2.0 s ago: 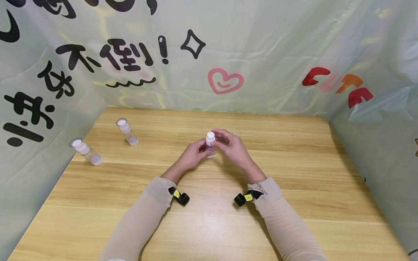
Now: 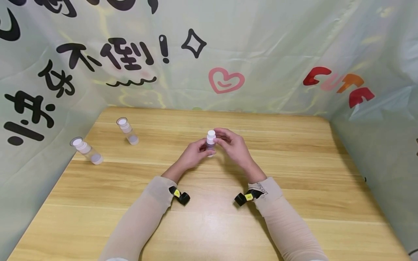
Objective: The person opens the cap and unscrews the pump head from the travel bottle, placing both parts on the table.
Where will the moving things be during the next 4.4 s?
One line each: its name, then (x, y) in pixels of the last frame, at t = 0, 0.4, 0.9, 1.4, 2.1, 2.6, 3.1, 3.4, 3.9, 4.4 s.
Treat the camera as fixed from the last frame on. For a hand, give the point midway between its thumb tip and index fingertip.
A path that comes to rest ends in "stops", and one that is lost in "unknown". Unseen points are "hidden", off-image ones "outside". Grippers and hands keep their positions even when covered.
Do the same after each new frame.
white pump head: (211, 136) (211, 137) (211, 137) (211, 137) (211, 136) (213, 134) (219, 130) (223, 129) (233, 130) (241, 132)
right hand: (218, 135) (219, 133) (215, 136) (212, 138) (213, 136) (215, 134) (221, 129) (225, 128) (235, 129) (244, 130)

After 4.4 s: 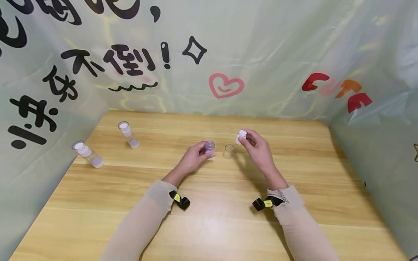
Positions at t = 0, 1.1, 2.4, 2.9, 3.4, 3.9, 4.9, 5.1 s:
white pump head: (241, 136) (246, 145) (247, 152) stops
left hand: (217, 150) (217, 151) (217, 150) (217, 150) (217, 151) (215, 150) (202, 150) (199, 150)
right hand: (243, 134) (247, 142) (249, 149) (250, 151) stops

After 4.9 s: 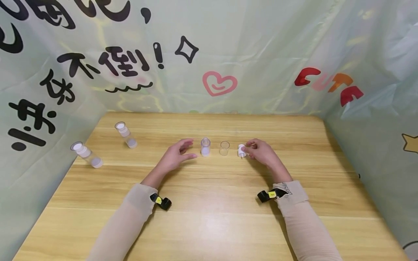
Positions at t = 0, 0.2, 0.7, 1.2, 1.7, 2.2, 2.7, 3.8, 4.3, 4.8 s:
clear travel bottle with white pump: (127, 137) (127, 137) (127, 137) (127, 137) (127, 137) (127, 137) (127, 137) (131, 141) (135, 146) (139, 152)
clear plastic cap: (121, 128) (121, 128) (121, 128) (121, 128) (121, 128) (121, 128) (121, 127) (124, 131) (129, 137) (133, 142)
left hand: (198, 147) (195, 147) (182, 145) (158, 142) (137, 142) (125, 138) (126, 133) (136, 140) (141, 145) (145, 151)
right hand: (248, 147) (248, 147) (248, 146) (248, 144) (249, 142) (246, 136) (235, 131) (208, 132) (194, 135) (181, 141)

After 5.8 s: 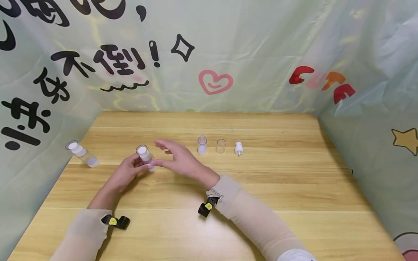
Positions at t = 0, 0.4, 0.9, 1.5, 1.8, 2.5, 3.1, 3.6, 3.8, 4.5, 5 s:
clear travel bottle with white pump: (148, 161) (152, 164) (157, 167) (164, 168) (168, 168) (181, 168) (192, 167) (200, 166) stops
clear plastic cap: (142, 152) (147, 155) (153, 158) (161, 159) (165, 159) (179, 159) (191, 157) (199, 157) stops
left hand: (154, 161) (157, 164) (163, 168) (171, 168) (175, 169) (189, 170) (200, 169) (207, 170) stops
right hand: (155, 152) (153, 156) (153, 161) (162, 162) (166, 162) (180, 162) (192, 161) (197, 159) (199, 158) (198, 160) (199, 161)

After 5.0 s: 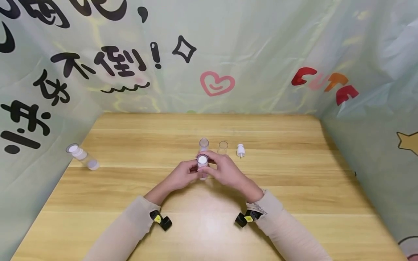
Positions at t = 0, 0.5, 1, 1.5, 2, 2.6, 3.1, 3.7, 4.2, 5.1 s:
clear plastic cap: (202, 161) (203, 160) (203, 157) (207, 152) (216, 148) (225, 148) (228, 153) (227, 162) (225, 168) (224, 170)
right hand: (201, 164) (201, 163) (201, 160) (205, 154) (214, 150) (224, 150) (226, 155) (226, 164) (225, 169) (223, 167)

